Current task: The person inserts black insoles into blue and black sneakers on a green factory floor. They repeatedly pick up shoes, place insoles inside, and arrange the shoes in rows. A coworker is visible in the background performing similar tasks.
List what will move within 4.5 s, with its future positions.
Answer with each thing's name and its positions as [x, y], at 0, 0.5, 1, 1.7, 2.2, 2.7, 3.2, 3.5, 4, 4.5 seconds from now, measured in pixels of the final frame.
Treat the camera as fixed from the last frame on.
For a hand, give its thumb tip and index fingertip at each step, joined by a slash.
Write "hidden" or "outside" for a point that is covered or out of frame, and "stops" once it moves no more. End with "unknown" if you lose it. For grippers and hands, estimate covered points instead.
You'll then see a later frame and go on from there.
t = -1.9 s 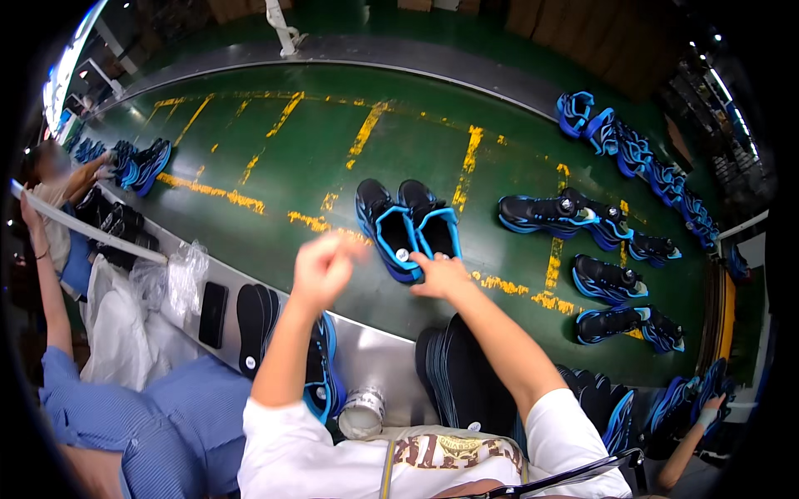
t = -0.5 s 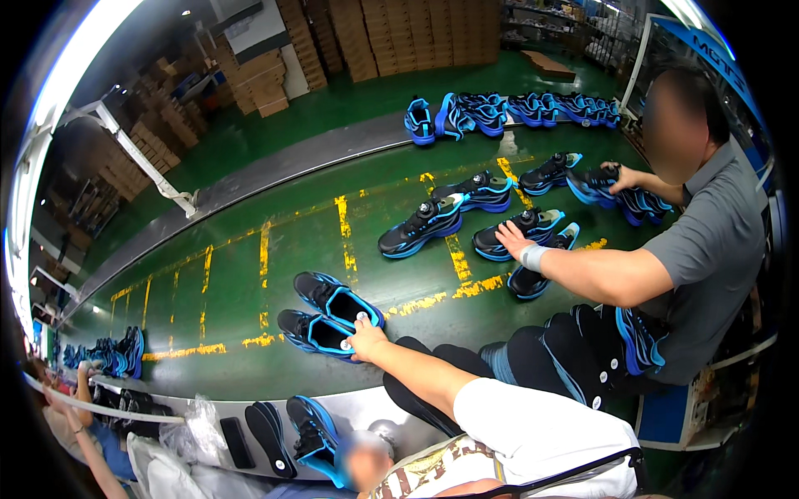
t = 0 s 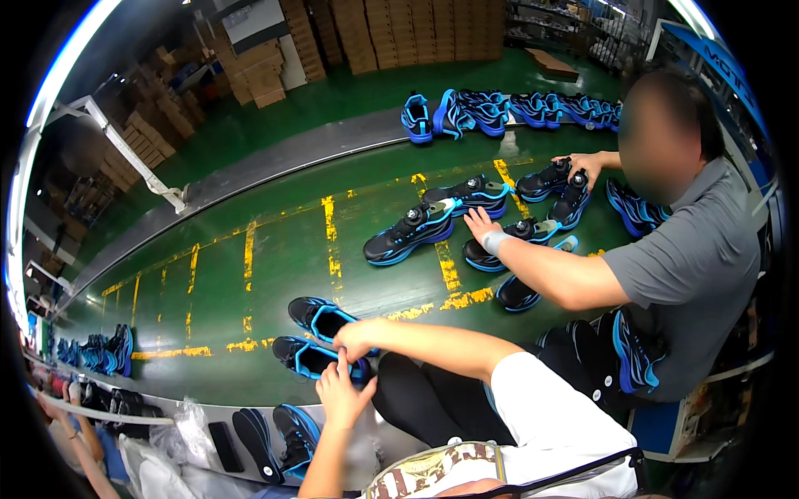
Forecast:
pair of blue and black sneakers: [323, 342] [328, 338] [327, 339] [327, 338] [327, 336] [328, 335] [330, 334] [327, 337] [327, 336] [454, 256]
black and blue sneaker with shoe last: [409, 235] [403, 239] [407, 240] [440, 265] [514, 253] [516, 246] [531, 239] [561, 219] [580, 209] [580, 209]
black and blue sneaker with shoe last: [527, 287] [527, 287] [527, 287] [527, 287] [527, 287] [544, 262] [555, 255] [592, 237] [615, 242] [615, 242]
left hand: [373, 381]/[339, 350] [370, 361]/[354, 350] [369, 361]/[350, 356] [366, 355]/[345, 349] [368, 354]/[346, 349] [365, 356]/[343, 350] [357, 357]/[336, 351] [353, 360]/[331, 353] [362, 355]/[340, 348] [488, 287]/[483, 266]
right hand: [350, 364]/[343, 353] [405, 236]/[387, 218] [404, 233]/[405, 229] [443, 261]/[438, 258] [523, 255]/[511, 241] [502, 311]/[474, 280] [497, 312]/[485, 279] [544, 289]/[535, 261] [542, 274]/[536, 261] [497, 306]/[479, 282]

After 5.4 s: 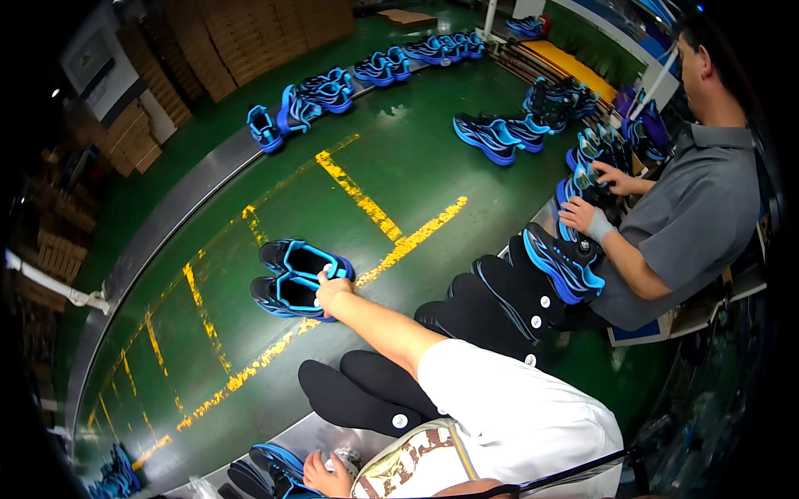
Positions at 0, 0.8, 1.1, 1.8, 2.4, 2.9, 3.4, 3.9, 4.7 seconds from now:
pair of blue and black sneakers: [301, 279] [305, 230] [242, 134] stops
blue and black sneaker: [282, 469] [282, 469] [282, 469] [282, 469] [282, 469] [282, 469] [315, 464] [314, 451] [307, 446]
blue and black sneaker: [562, 264] [562, 264] [562, 264] [562, 264] [562, 264] [562, 264] [562, 264] [562, 264] [575, 228]
left hand: [333, 457]/[312, 451] [349, 463]/[331, 460] [354, 465]/[337, 461] [353, 453]/[334, 450] [355, 432]/[343, 435] [343, 440]/[324, 437] [284, 463]/[289, 459] [290, 460]/[273, 460] [286, 450]/[279, 450]
right hand: [331, 318]/[328, 298] [291, 252]/[294, 238] [207, 164]/[214, 128] [326, 296]/[308, 287] outside [407, 420]/[384, 392] [426, 410]/[397, 393] [464, 380]/[456, 369] [597, 246]/[603, 235]

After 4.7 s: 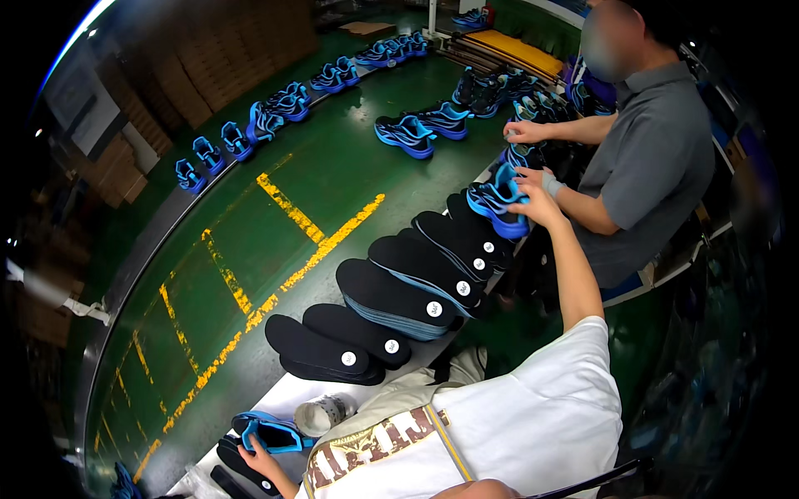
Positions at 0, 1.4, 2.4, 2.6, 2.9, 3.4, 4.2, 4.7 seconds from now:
blue and black sneaker: [271, 433] [292, 410] stops
blue and black sneaker: [498, 205] [495, 203] [507, 203] [506, 201] [507, 196] [516, 187] stops
left hand: [249, 435]/[246, 436] [293, 405]/[270, 390] [336, 390]/[323, 386] [336, 384]/[319, 382] [291, 323]/[269, 324] [308, 301]/[299, 308] [318, 297]/[320, 311] [321, 297]/[333, 302]
right hand: [520, 217]/[526, 206] [513, 220]/[522, 214] [523, 223]/[531, 218] [523, 213]/[530, 203] [487, 186]/[488, 176] [381, 241]/[374, 229] [378, 253]/[374, 245] [385, 251]/[379, 243]

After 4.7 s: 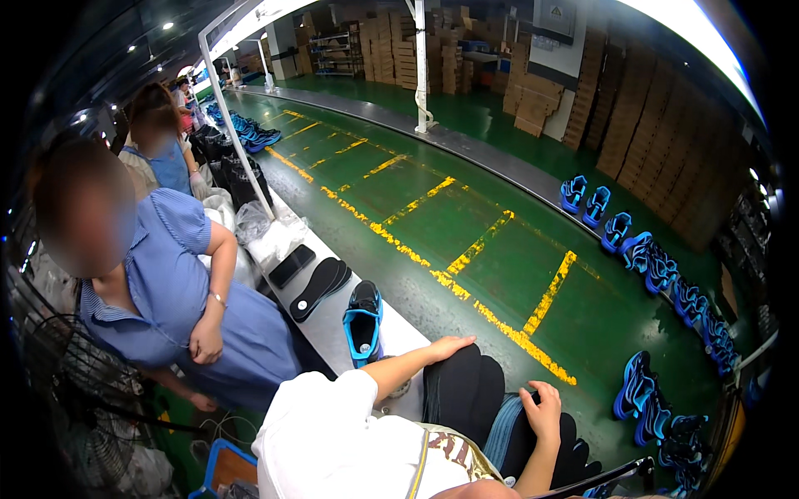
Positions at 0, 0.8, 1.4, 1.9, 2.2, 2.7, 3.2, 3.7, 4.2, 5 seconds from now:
left hand: [473, 338]/[469, 351] [475, 342]/[469, 350] [471, 334]/[465, 345] [471, 334]/[466, 346] [473, 337]/[469, 347] [479, 341]/[472, 351] [480, 343]/[473, 353] [484, 347]/[478, 352] [488, 348]/[480, 359] [492, 352]/[484, 360]
right hand: [523, 393]/[531, 387] [530, 400]/[537, 392] [518, 390]/[527, 382] [520, 390]/[528, 382] [523, 393]/[532, 386] [527, 396]/[534, 388] [530, 398]/[538, 390] [535, 401]/[542, 393] [537, 403]/[545, 395] [543, 407]/[550, 398]

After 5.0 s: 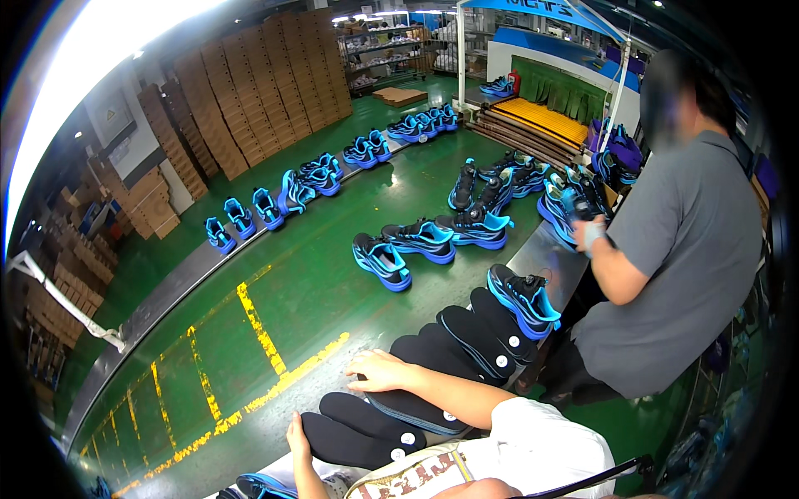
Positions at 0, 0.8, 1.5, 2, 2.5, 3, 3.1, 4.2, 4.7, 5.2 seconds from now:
left hand: [293, 414]/[305, 418] [298, 409]/[311, 414] [304, 407]/[316, 413] [307, 404]/[319, 411] [309, 401]/[321, 408] [313, 399]/[325, 406] [313, 398]/[325, 406] [321, 393]/[331, 400] [326, 389]/[335, 395] [333, 380]/[343, 387]
right hand: [352, 389]/[349, 374] [358, 384]/[355, 370] [364, 378]/[361, 365] [368, 375]/[364, 362] [372, 372]/[368, 359] [376, 367]/[372, 355] [376, 367]/[372, 355] [385, 358]/[381, 347] [392, 351]/[388, 341] [399, 340]/[395, 332]

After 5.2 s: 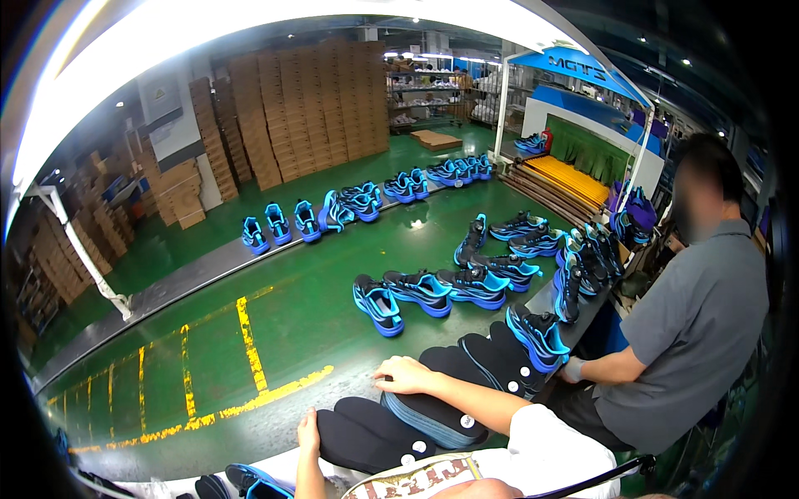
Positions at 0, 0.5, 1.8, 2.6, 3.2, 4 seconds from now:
blue and black sneaker: [377, 306] [377, 306] [368, 307] [332, 352] [331, 352] [337, 354]
black insole with blue underside: hidden hidden [393, 415] [342, 352] [345, 353] [349, 359]
left hand: [309, 409]/[319, 417] [323, 410]/[330, 416] [349, 286]/[345, 289] [318, 330]/[320, 333] [325, 329]/[325, 336] [324, 333]/[323, 337]
right hand: [378, 387]/[376, 377] [373, 463]/[358, 441] [420, 423]/[408, 430] [357, 356]/[361, 356] [363, 359]/[366, 359] [358, 371]/[360, 369]

